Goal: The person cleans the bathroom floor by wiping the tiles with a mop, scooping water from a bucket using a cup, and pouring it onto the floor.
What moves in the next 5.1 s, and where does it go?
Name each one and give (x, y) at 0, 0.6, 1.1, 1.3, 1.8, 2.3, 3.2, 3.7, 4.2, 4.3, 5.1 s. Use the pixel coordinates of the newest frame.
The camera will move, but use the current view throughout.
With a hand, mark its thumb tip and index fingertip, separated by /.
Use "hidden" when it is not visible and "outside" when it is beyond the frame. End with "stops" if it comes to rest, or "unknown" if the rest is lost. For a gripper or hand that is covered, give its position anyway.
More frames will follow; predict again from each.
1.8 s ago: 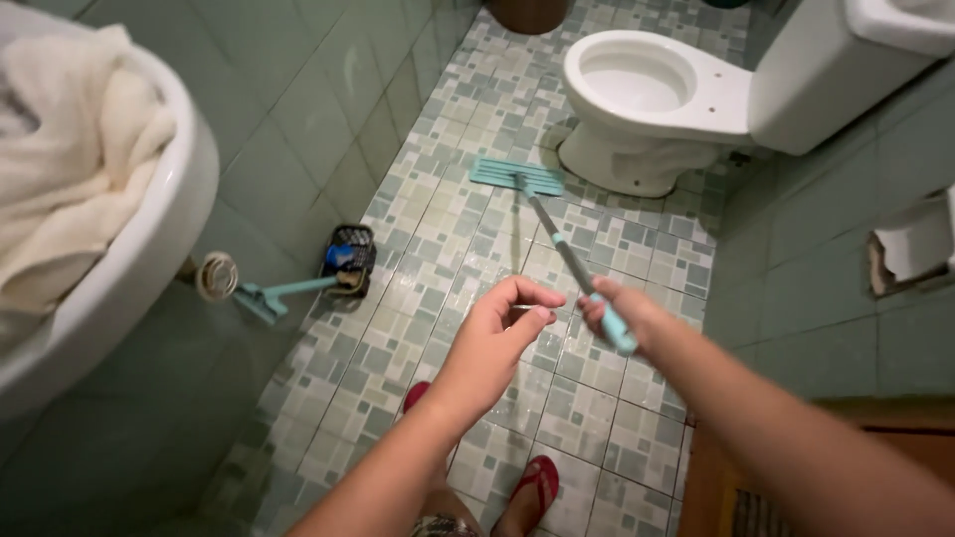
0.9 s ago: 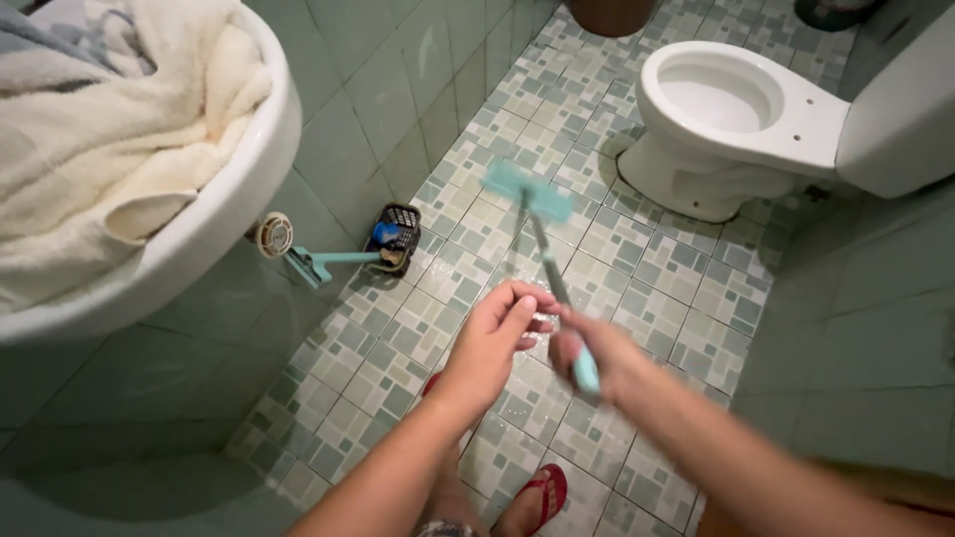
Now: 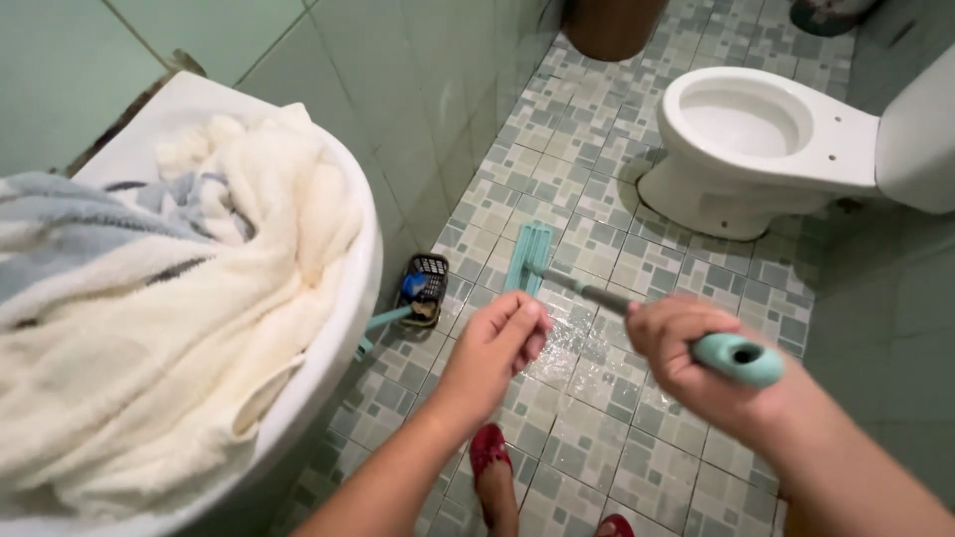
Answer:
teal flat mop with grey pole: (579, 288) (588, 277) (632, 193) (653, 238) (715, 202) (826, 311) (893, 358) (936, 463) outside outside outside
left hand: (532, 309)/(545, 333) (530, 315)/(554, 300) (592, 313)/(613, 294) (637, 306)/(656, 289) (775, 268)/(790, 250) (876, 305)/(892, 285) outside outside outside outside outside
right hand: (670, 304)/(659, 303) (625, 334)/(623, 345) (652, 221)/(649, 236) (692, 285)/(686, 301) (745, 240)/(743, 255) (872, 342)/(880, 355) (898, 399)/(893, 412) outside outside outside outside

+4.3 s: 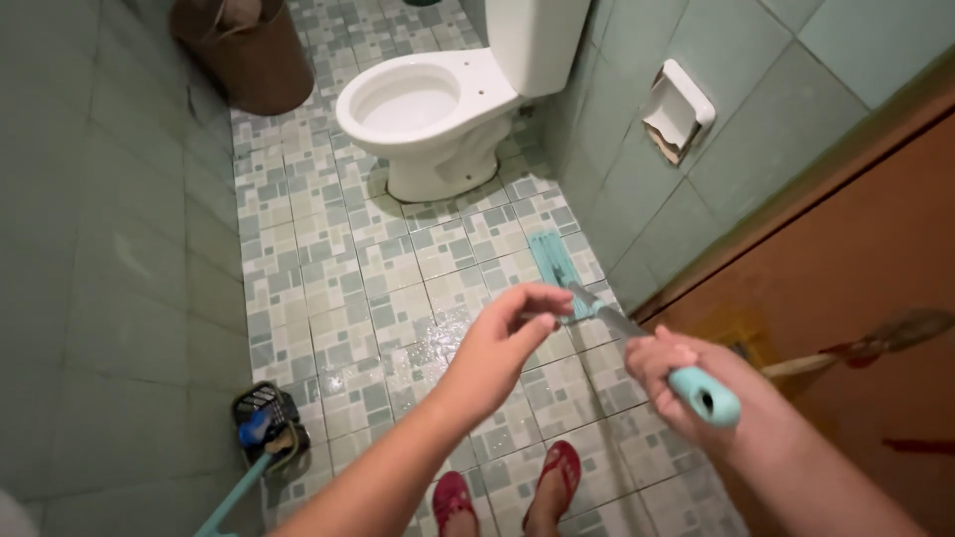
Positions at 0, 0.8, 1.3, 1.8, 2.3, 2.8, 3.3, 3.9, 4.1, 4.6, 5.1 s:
teal flat mop with grey pole: (595, 306) (637, 223) (599, 213) (585, 165) (559, 205) (528, 192) (526, 229) (544, 351) (537, 315) (525, 387) (478, 463)
left hand: (549, 324)/(567, 303) (603, 256)/(615, 238) (606, 249)/(615, 229) (593, 236)/(602, 215) (512, 216)/(526, 200) (472, 213)/(491, 199) (474, 290)/(495, 272) (480, 428)/(503, 400) (470, 450)/(495, 420) (409, 480)/(440, 453) (355, 511)/(392, 489)
right hand: (661, 327)/(653, 341) (704, 238)/(713, 239) (647, 240)/(634, 255) (619, 182)/(611, 192) (608, 223)/(605, 226) (561, 229)/(552, 241) (559, 259)/(554, 271) (590, 381)/(594, 389) (565, 351)/(558, 366) (552, 433)/(541, 445) (518, 527)/outside

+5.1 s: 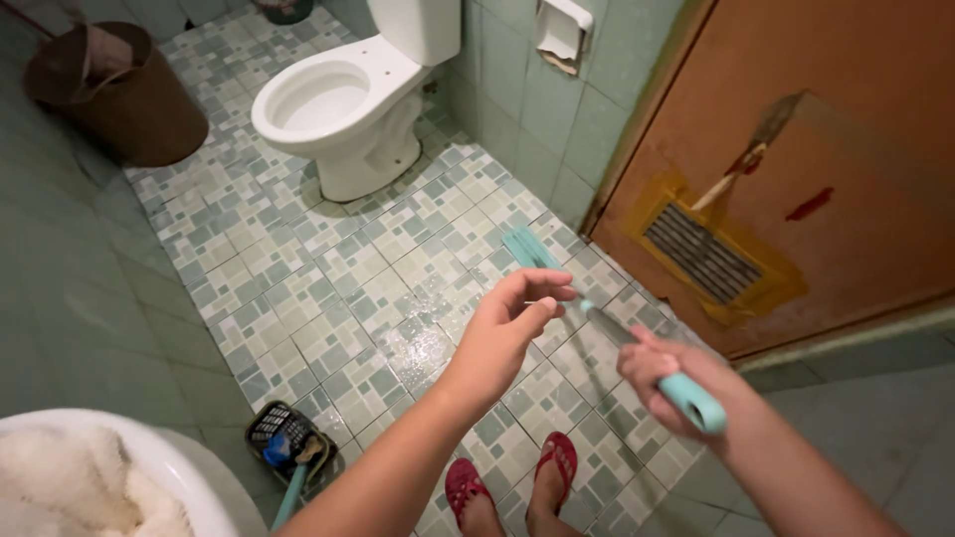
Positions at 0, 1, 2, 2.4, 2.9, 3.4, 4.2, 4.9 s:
teal flat mop with grey pole: (585, 304) (601, 259) (631, 247) (563, 138) (597, 128) (570, 74) (584, 80) (568, 73)
left hand: (550, 305)/(567, 282) (589, 301)/(605, 283) (616, 221)/(621, 206) (608, 154)/(615, 142) (584, 110)/(588, 100) (632, 88)/(624, 79) (688, 98)/(678, 88) (674, 94)/(666, 84)
right hand: (644, 330)/(643, 342) (653, 289)/(653, 302) (710, 290)/(694, 304) (608, 161)/(608, 164) (654, 121)/(664, 128) (604, 72)/(614, 80) (617, 81)/(628, 88) (602, 75)/(599, 80)

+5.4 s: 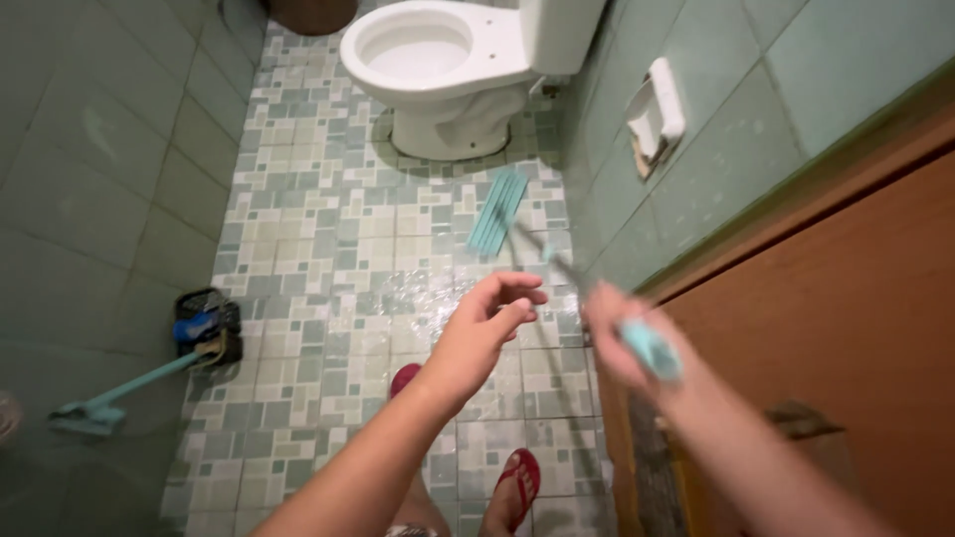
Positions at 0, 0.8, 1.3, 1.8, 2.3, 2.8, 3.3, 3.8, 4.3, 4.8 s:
teal flat mop with grey pole: (549, 255) (455, 279) (448, 283) (367, 237) (257, 293) (204, 263) (259, 130) (262, 218) (279, 117) (246, 92)
left hand: (525, 308)/(538, 287) (331, 344)/(352, 316) (279, 360)/(302, 332) (242, 347)/(268, 318) (59, 388)/(91, 356) (69, 359)/(90, 328) (133, 266)/(146, 241) (139, 237)/(164, 246) (151, 228)/(175, 242) (149, 192)/(173, 204)
right hand: (617, 286)/(617, 292) (496, 337)/(499, 353) (464, 335)/(458, 348) (394, 278)/(395, 290) (302, 322)/(304, 331) (243, 276)/(245, 289) (296, 142)/(293, 144) (304, 242)/(299, 252) (311, 143)/(312, 154) (288, 103)/(284, 112)

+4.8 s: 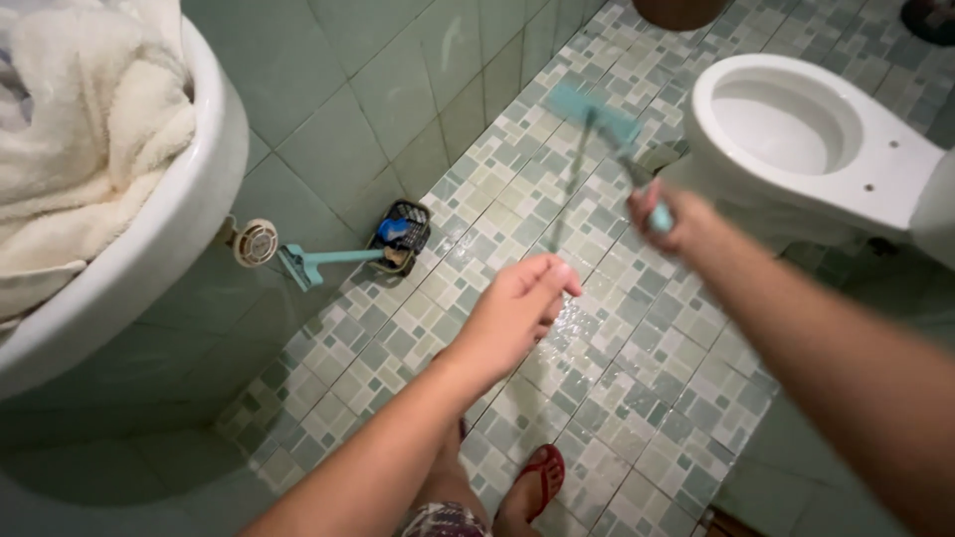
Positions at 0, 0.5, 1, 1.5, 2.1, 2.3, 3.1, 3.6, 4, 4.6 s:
teal flat mop with grey pole: (622, 155) (529, 200) (557, 111) (503, 160) (519, 219) (534, 214) (579, 283) (549, 215) (532, 191) (487, 272)
left hand: (562, 273)/(572, 298) (461, 205)/(469, 231) (391, 159)/(398, 186) (381, 169)/(387, 193) (414, 183)/(423, 205) (447, 203)/(458, 225) (529, 328)/(543, 349) (489, 301)/(499, 323) (398, 248)/(409, 270) (402, 231)/(411, 255)
right hand: (651, 189)/(642, 196) (560, 267)/(550, 278) (571, 162)/(561, 172) (532, 171)/(501, 175) (516, 292)/(516, 290) (563, 273)/(551, 279) (626, 354)/(611, 367) (555, 266)/(546, 282) (560, 215)/(548, 219) (496, 349)/(494, 356)

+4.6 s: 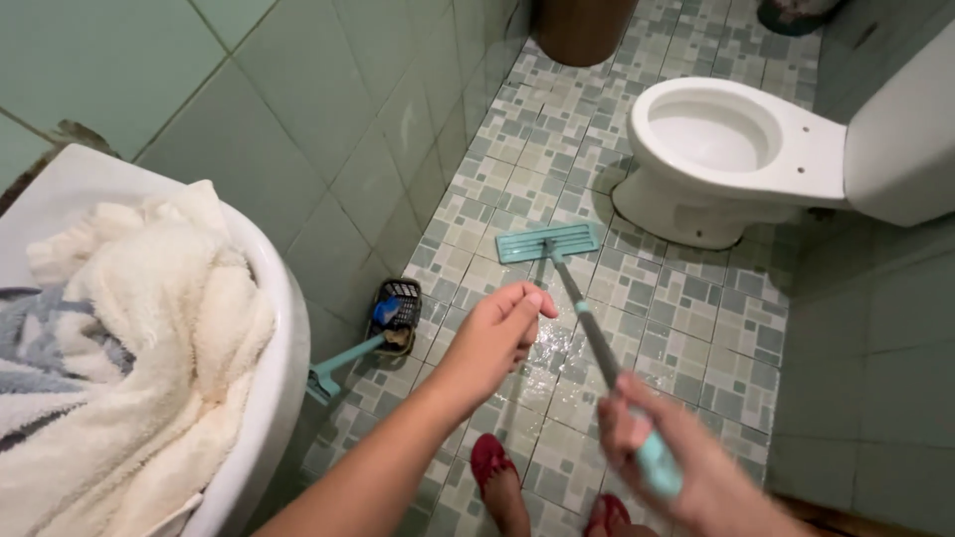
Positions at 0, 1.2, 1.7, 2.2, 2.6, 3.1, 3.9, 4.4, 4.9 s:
teal flat mop with grey pole: (582, 307) (683, 278) (807, 518) (673, 328) (779, 532) (707, 359) (723, 353) (633, 226) (553, 303)
left hand: (536, 298)/(550, 317) (756, 475)/(778, 489) outside outside outside outside (732, 451)/(751, 466) (606, 397)/(627, 413) (478, 337)/(499, 354)
right hand: (619, 378)/(617, 385) (714, 292)/(709, 302) outside (711, 346)/(702, 359) (847, 530)/outside (761, 382)/(736, 389) (767, 380)/(771, 393) (651, 245)/(650, 258) (580, 323)/(576, 330)

